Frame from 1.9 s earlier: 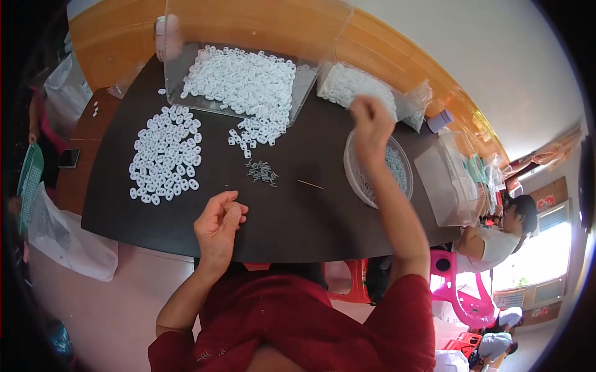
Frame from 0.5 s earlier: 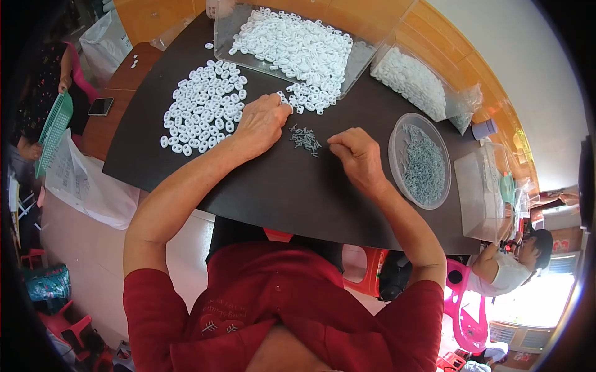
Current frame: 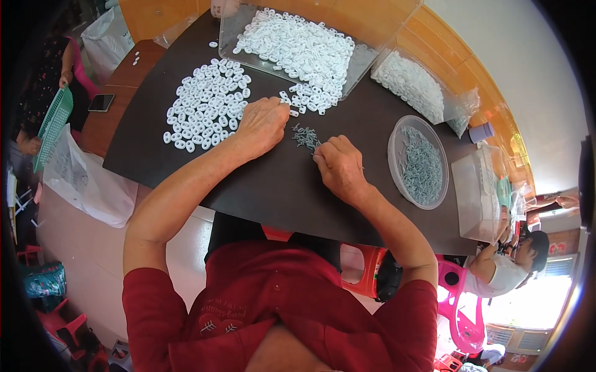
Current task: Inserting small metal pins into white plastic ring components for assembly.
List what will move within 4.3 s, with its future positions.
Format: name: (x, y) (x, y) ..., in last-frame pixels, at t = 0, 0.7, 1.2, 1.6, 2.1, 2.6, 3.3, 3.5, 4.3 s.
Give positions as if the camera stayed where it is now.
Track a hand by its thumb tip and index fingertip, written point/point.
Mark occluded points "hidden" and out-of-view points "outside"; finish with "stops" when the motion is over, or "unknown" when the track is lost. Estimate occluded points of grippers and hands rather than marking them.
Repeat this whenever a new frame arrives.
small white plastic insert: hidden (275, 143) (283, 158) (284, 159) (283, 162) (277, 157) stops
small grey metal pin: hidden hidden (292, 160) (290, 163) (287, 164) (283, 158) stops
left hand: (278, 121)/(278, 118) (275, 149)/(274, 144) (284, 158)/(285, 156) (284, 162)/(286, 160) (283, 164)/(283, 164) (276, 159)/(280, 155) (273, 159)/(277, 157) stops
right hand: (320, 155)/(323, 155) (317, 152)/(318, 142) (296, 165)/(297, 153) (295, 167)/(295, 156) (291, 168)/(291, 158) (288, 160)/(287, 154) (297, 145)/(295, 142) (325, 107)/(324, 101) (314, 118)/(315, 112)

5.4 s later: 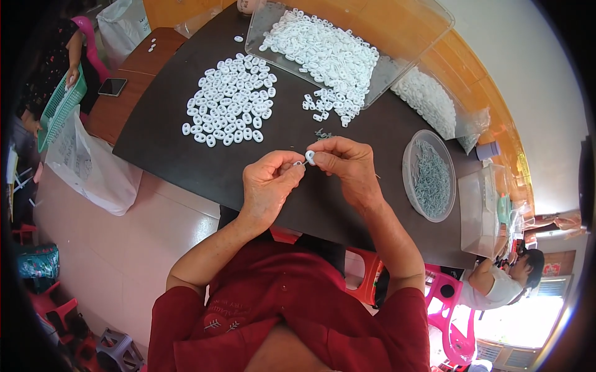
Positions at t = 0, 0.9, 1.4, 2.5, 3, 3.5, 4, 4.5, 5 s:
small white plastic insert: (297, 164) (298, 166) (301, 164) (307, 167) (307, 172) (309, 170) (310, 175) (308, 178) (309, 182)
white oval plastic shell: (310, 157) (308, 159) (306, 160) (309, 163) (309, 168) (311, 166) (312, 170) (309, 175) (310, 179)
left hand: (301, 168)/(303, 159) (302, 171)/(300, 152) (305, 169)/(304, 151) (301, 167)/(306, 152) (302, 174)/(307, 158) (303, 170)/(307, 154) (303, 174)/(310, 160) (302, 178)/(308, 166) (302, 180)/(308, 170)
right hand: (316, 157)/(311, 150) (315, 158)/(309, 150) (314, 159)/(309, 153) (310, 175)/(309, 155) (311, 176)/(314, 159) (314, 176)/(317, 156) (313, 178)/(315, 161) (311, 180)/(316, 166) (310, 182)/(318, 170)

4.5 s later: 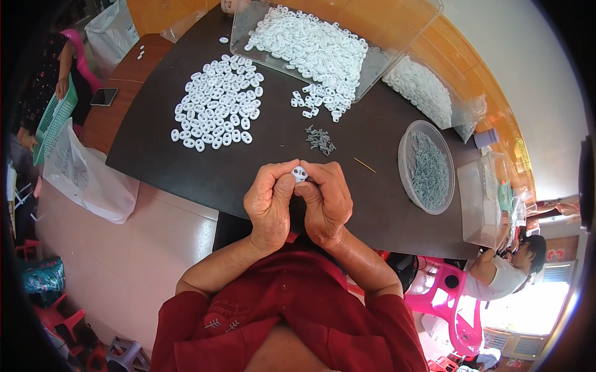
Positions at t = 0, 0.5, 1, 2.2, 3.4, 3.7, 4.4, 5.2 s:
small white plastic insert: (298, 178) (300, 182) (311, 180) hidden hidden hidden hidden hidden
white oval plastic shell: (299, 174) (301, 178) (311, 178) hidden hidden hidden hidden hidden
left hand: (292, 178)/(297, 165) (292, 180)/(298, 169) (300, 177)/(307, 169) (291, 131)/(296, 132) (291, 104)/(289, 99) (290, 98)/(284, 93) (283, 98)/(285, 94) (291, 143)/(289, 144)
right hand: (302, 180)/(305, 165) (301, 182)/(307, 169) (316, 181)/(317, 170) (393, 107)/(392, 100) (311, 128)/(315, 127) (306, 123)/(311, 122) (300, 123)/(304, 121) (306, 142)/(304, 136)

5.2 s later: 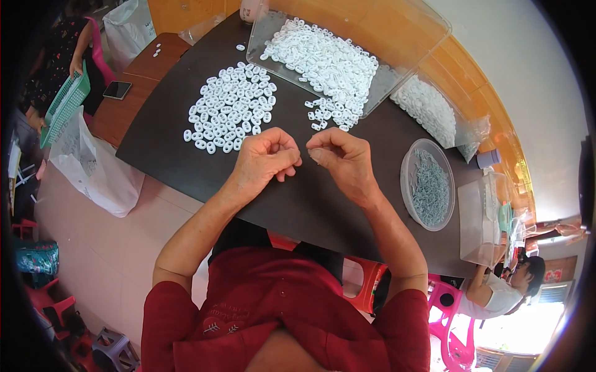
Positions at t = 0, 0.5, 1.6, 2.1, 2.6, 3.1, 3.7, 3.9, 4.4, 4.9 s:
small grey metal pin: hidden (300, 165) (297, 168) (295, 165) hidden hidden (296, 156) (294, 153) (297, 157) (303, 164)
white oval plastic shell: hidden hidden hidden hidden hidden hidden (311, 141) (302, 149) (308, 162) (315, 161)
left hand: (299, 152)/(298, 153) (295, 163)/(299, 160) (293, 169)/(294, 166) (292, 165)/(295, 164) unknown
right hand: (314, 153)/(312, 147) (307, 169)/(307, 158) (301, 168)/(302, 158) (303, 162)/(303, 154) (336, 115)/(333, 110) (323, 117)/(322, 112) (313, 139)/(312, 132) (307, 148)/(306, 142) (312, 164)/(312, 154) (322, 162)/(318, 155)

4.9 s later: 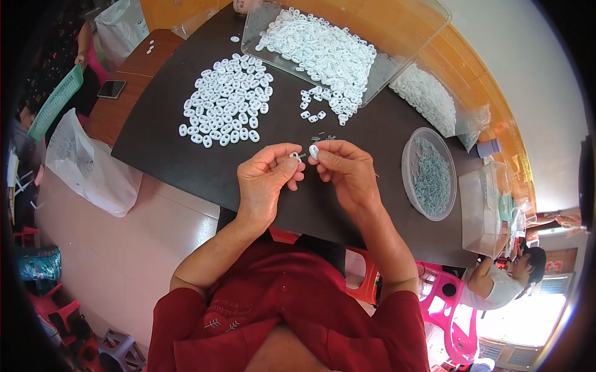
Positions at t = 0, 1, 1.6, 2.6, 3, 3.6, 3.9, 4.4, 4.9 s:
small white plastic insert: (294, 156) (296, 162) (298, 163) (317, 178) (331, 187) (352, 185) (361, 186) (364, 190) (344, 190)
white oval plastic shell: (314, 152) (308, 154) (303, 159) (320, 173) (332, 182) (353, 182) (362, 183) (365, 186) (346, 187)
left hand: (294, 157)/(297, 151) (298, 163)/(301, 159) (300, 166)/(301, 149) (312, 175)/(317, 161) (326, 188)/(331, 169) (350, 185)/(353, 168) (357, 183)/(361, 170) (361, 188)/(362, 177) (341, 185)/(345, 175)
right hand: (321, 152)/(317, 145) (314, 157)/(313, 147) (311, 163)/(308, 153) (321, 182)/(324, 167) (332, 191)/(338, 174) (352, 190)/(360, 175) (359, 188)/(369, 175) (359, 190)/(372, 177) (339, 192)/(353, 179)

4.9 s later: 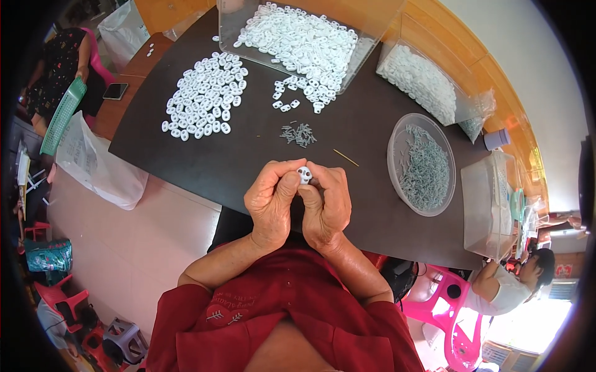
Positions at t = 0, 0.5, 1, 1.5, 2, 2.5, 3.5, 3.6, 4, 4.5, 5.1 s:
small white plastic insert: (303, 179) (286, 186) (282, 185) (277, 188) (291, 166) hidden hidden hidden hidden hidden hidden
white oval plastic shell: (304, 175) (288, 182) (284, 181) (278, 185) (292, 165) hidden hidden hidden hidden hidden hidden
small white plastic insert: hidden hidden hidden hidden hidden hidden (261, 123) (256, 129) (253, 141) (263, 149) (266, 155)
left hand: (297, 173)/(303, 163) (279, 182)/(286, 173) (274, 178)/(283, 170) (268, 186)/(275, 175) (281, 177)/(288, 159) (261, 128)/(264, 118) (262, 129)/(258, 120) (258, 132)/(255, 127) (256, 140)/(257, 140) (261, 148)/(266, 149) (266, 155)/(269, 156)
right hand: (300, 180)/(311, 166) (288, 184)/(295, 174) (283, 184)/(290, 172) (273, 188)/(282, 176) (300, 168)/(303, 163) (457, 54)/(460, 53) (295, 120)/(295, 117) (297, 122)/(296, 121) (303, 119)/(301, 119) (274, 154)/(275, 142) (273, 158)/(276, 149)

